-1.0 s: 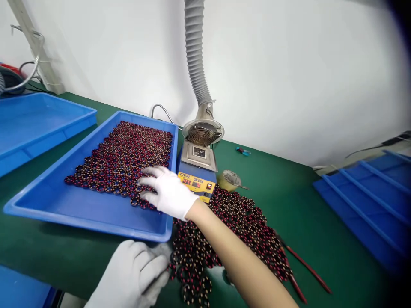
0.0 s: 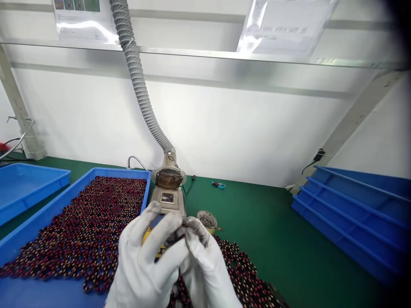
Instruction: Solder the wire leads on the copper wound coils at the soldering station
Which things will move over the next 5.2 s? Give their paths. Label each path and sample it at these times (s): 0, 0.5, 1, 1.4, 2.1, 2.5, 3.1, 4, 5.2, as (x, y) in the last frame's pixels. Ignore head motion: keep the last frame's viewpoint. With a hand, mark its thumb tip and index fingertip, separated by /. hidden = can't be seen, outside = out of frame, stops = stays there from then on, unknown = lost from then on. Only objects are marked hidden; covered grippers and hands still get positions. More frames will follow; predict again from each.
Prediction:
copper wound ring coil: (179, 233) (169, 237) (169, 244) (168, 238) (161, 243) (163, 243) (162, 239) (160, 250) (156, 245)
left hand: (173, 245)/(185, 238) (168, 247)/(172, 228) (161, 247)/(169, 234) (161, 241)/(167, 229) (156, 252)/(166, 227) (143, 237)/(150, 223) (155, 254)/(162, 227) (136, 231)/(139, 225) (153, 233)/(153, 228)
right hand: (185, 231)/(180, 224) (171, 243)/(174, 226) (187, 236)/(186, 224) (163, 243)/(168, 226) (169, 240)/(162, 228) (164, 238)/(161, 231) (172, 236)/(168, 226) (165, 251)/(159, 234) (155, 256)/(158, 253)

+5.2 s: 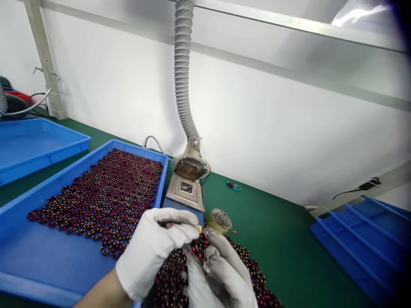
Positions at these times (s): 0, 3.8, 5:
copper wound ring coil: (200, 246) (190, 187) (195, 203)
right hand: (190, 253)/(206, 258) (198, 189)/(191, 188) (192, 204)/(193, 199)

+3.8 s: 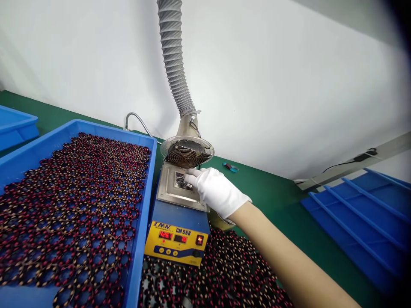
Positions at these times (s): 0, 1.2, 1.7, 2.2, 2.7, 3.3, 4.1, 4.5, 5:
copper wound ring coil: (186, 181) (205, 229) (68, 299) outside hidden hidden hidden hidden hidden
right hand: (197, 183)/(187, 182) (203, 239)/(198, 216) outside/(54, 288) outside/(30, 304) unknown

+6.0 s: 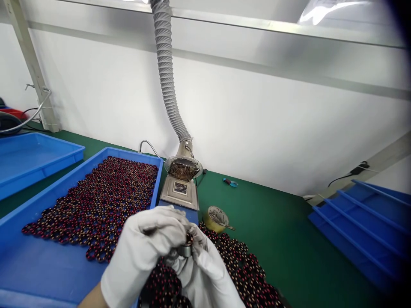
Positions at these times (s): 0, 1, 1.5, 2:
copper wound ring coil: (186, 246) (194, 237) (201, 247) (192, 249)
left hand: (175, 226)/(180, 232) (169, 225)/(169, 233) (167, 214)/(167, 206) (185, 230)/(183, 212)
right hand: (191, 243)/(185, 229) (190, 243)/(203, 238) (188, 247)/(199, 262) (184, 257)/(187, 268)

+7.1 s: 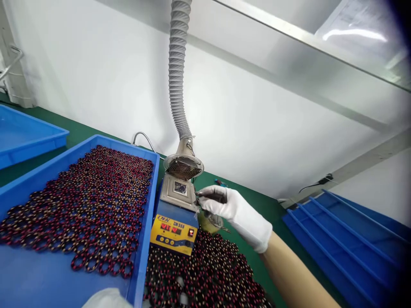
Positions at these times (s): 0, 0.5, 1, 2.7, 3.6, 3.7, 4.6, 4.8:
copper wound ring coil: (198, 202) (72, 261) (62, 263) hidden hidden hidden hidden hidden
copper wound ring coil: hidden hidden hidden (227, 257) outside (235, 307) (206, 264) (206, 262)
right hand: (197, 204)/(197, 196) (63, 271)/(59, 257) (65, 274)/(63, 254) (220, 268)/(230, 245) outside outside/(261, 306) (215, 255)/(208, 237) (204, 258)/(202, 240)

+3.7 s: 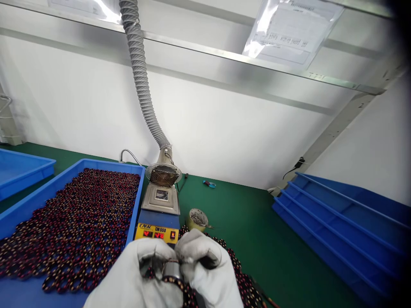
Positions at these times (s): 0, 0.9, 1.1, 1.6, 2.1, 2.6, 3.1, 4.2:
copper wound ring coil: (171, 273) (161, 249) (159, 247) (166, 242) (161, 251) (167, 252) (164, 245) (158, 255)
left hand: (163, 253)/(175, 271) (130, 223)/(139, 226) (151, 264)/(161, 232) (141, 244)/(148, 216) (129, 229)/(133, 235) (135, 236)/(135, 233) (150, 246)/(153, 220) (157, 233)/(157, 218)
right hand: (177, 266)/(182, 264) (166, 240)/(166, 229) (161, 246)/(163, 233) (172, 241)/(166, 225) (167, 244)/(162, 234) (167, 236)/(164, 236) (159, 250)/(170, 264) (151, 255)/(156, 269)

